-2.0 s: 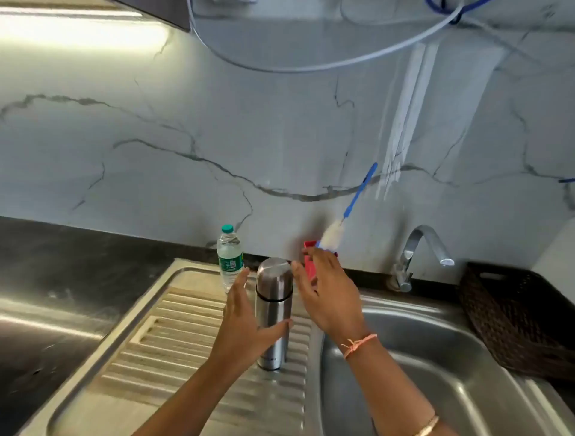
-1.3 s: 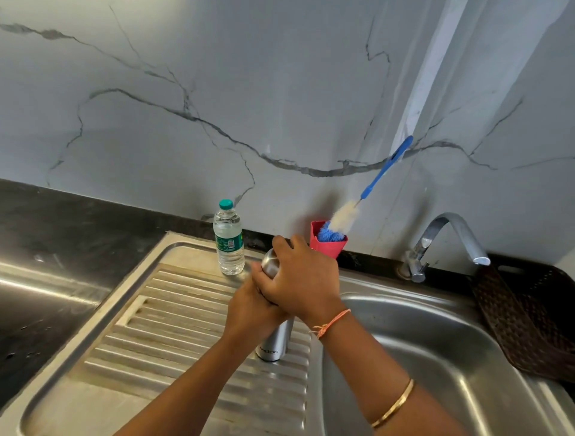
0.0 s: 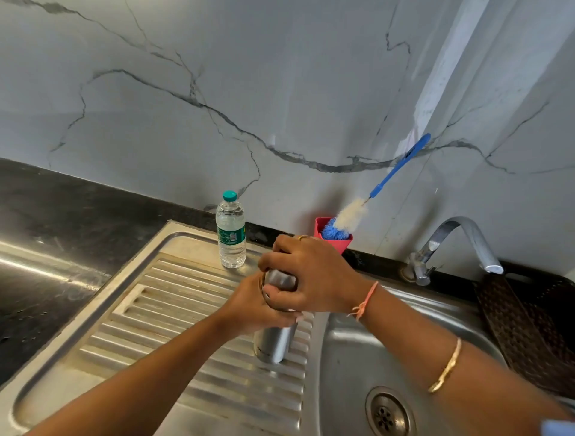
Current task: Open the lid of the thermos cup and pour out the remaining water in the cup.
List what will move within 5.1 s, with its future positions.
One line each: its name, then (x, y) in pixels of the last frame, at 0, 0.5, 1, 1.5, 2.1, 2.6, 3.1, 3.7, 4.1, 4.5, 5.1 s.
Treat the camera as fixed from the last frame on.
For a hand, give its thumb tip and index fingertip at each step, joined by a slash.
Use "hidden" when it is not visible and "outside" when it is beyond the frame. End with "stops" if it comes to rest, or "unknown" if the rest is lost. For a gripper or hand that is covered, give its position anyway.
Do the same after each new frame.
stainless steel thermos body: (276, 329) (277, 328) (276, 330) (277, 330) (277, 330) (263, 326) (227, 329) (238, 349) (244, 377) (245, 387) (240, 380)
steel thermos cup lid: (279, 279) (284, 280) (285, 279) (284, 275) (284, 272) (334, 259) (292, 308) (293, 345) stops
black thermos stopper: hidden hidden hidden hidden hidden (259, 262) (227, 263) (248, 278) (257, 287) (255, 299) (260, 298)
left hand: (296, 319)/(298, 287) (296, 319)/(299, 276) (296, 320)/(299, 271) (295, 319)/(299, 277) (294, 322)/(299, 278) (283, 308)/(266, 268) (258, 304)/(232, 267) (274, 321)/(248, 282) (288, 338)/(260, 286) (291, 350)/(265, 297) (286, 356)/(263, 301)
right hand: (261, 287)/(261, 273) (277, 289)/(264, 259) (278, 291)/(252, 250) (262, 288)/(262, 229) (265, 283)/(276, 248) (329, 249)/(331, 241) (290, 316)/(291, 288) (273, 249)/(273, 265) (229, 277)/(265, 280) (219, 303)/(237, 282) (226, 318)/(242, 263)

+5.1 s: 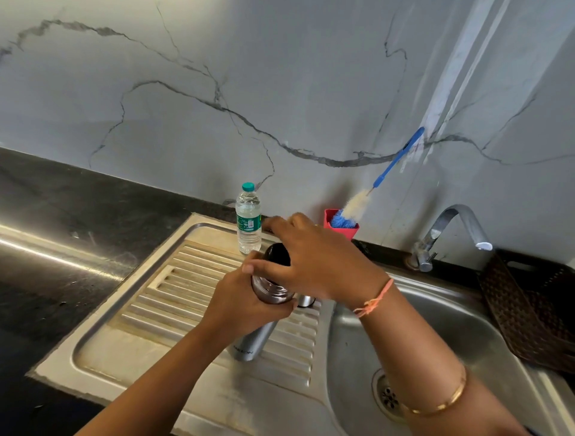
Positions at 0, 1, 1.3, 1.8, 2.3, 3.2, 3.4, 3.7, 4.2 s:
stainless steel thermos body: (260, 325) (255, 326) (254, 326) (252, 325) (258, 324) (249, 311) (244, 310) (244, 310) (250, 314)
black thermos stopper: (277, 255) (276, 258) (272, 255) (273, 261) (282, 257) (308, 304) (300, 312) stops
left hand: (297, 305)/(278, 265) (291, 304)/(271, 269) (291, 306)/(270, 270) (289, 307)/(273, 268) (296, 307)/(279, 263) (278, 296)/(257, 260) (273, 294)/(252, 258) (275, 294)/(253, 255) (281, 300)/(259, 258)
right hand: (251, 266)/(262, 230) (264, 274)/(256, 238) (246, 263)/(281, 246) (261, 276)/(257, 247) (269, 276)/(254, 242) (298, 318)/(307, 297) (290, 324)/(297, 303) (285, 329)/(293, 300) (293, 330)/(300, 295)

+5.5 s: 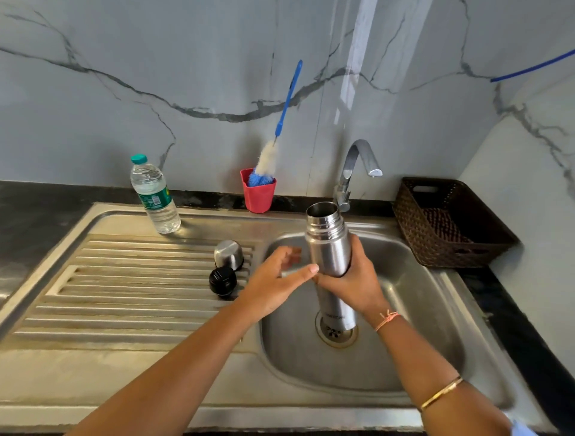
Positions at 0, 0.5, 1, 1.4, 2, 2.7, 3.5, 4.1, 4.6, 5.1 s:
stainless steel thermos body: (332, 268) (356, 282) (359, 298) (363, 303) (365, 313) (363, 315) (362, 311) (367, 309) (373, 308) (372, 307)
left hand: (323, 269)/(308, 253) (276, 312)/(274, 292) (271, 321)/(273, 299) (263, 311)/(272, 295) (265, 314)/(270, 305) (267, 310)/(270, 306) stops
right hand: (309, 276)/(331, 237) (334, 288)/(349, 254) (339, 305)/(344, 270) (340, 308)/(349, 275) (340, 316)/(349, 282) (337, 318)/(346, 284) (335, 314)/(344, 280) (341, 314)/(349, 279) (347, 313)/(353, 276) (346, 313)/(351, 275)

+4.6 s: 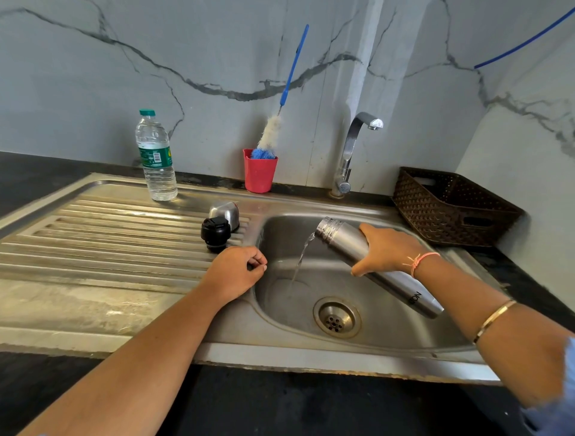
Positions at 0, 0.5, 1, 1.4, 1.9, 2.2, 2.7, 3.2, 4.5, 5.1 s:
stainless steel thermos body: (378, 267) (377, 267) (379, 267) (379, 264) (380, 260) (379, 261) (379, 263) (380, 263) (389, 256) (389, 252)

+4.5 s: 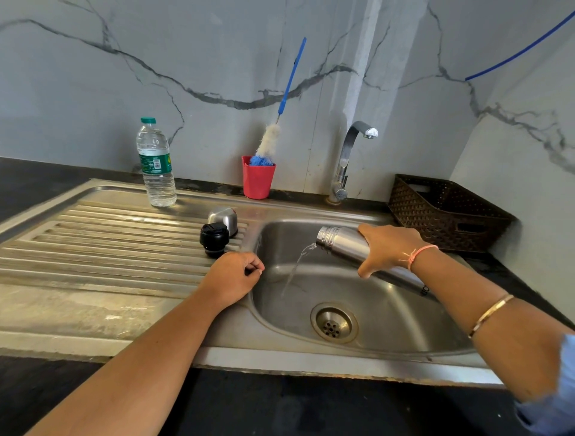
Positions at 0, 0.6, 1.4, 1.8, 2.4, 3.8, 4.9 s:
stainless steel thermos body: (385, 261) (384, 257) (380, 251) (372, 239) (371, 205) (385, 226) (312, 212)
left hand: (258, 268)/(263, 267) (258, 269)/(264, 268) (257, 269)/(264, 268) (257, 270)/(263, 268) (257, 270)/(263, 269) (257, 273)/(263, 271) (304, 271)/(280, 234)
right hand: (357, 273)/(357, 235) (354, 273)/(353, 235) (352, 270)/(347, 233) (350, 253)/(334, 226) (348, 212)/(331, 192) (367, 229)/(349, 196) (306, 235)/(280, 228)

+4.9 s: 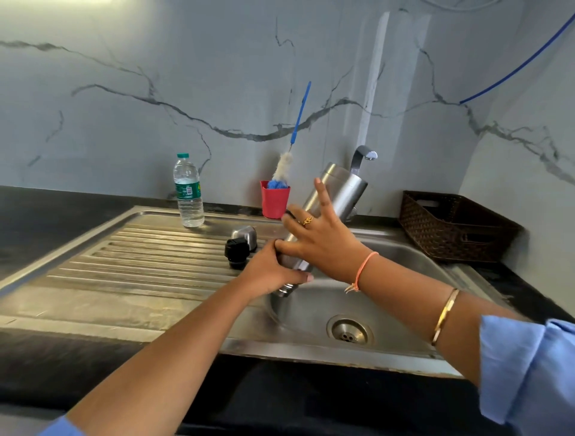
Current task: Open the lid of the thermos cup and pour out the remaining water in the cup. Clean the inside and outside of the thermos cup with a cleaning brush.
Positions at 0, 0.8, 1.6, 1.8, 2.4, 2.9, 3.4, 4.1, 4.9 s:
stainless steel thermos body: (319, 225) (188, 205) (198, 220) (208, 222) (208, 222) (205, 217) stops
left hand: (313, 276)/(292, 245) (220, 250)/(194, 225) (220, 265)/(195, 237) (228, 268)/(205, 239) (231, 265)/(198, 233) (224, 244)/(171, 208) (293, 234)/(287, 212) (284, 188)/(272, 178) (268, 185)/(265, 184)
right hand: (315, 245)/(292, 239) (314, 279)/(286, 221) (306, 274)/(296, 234) (305, 278)/(296, 243) (308, 278)/(301, 246) (305, 279)/(299, 248) (321, 248)/(319, 224) (311, 160)/(312, 163) (285, 131)/(289, 132)

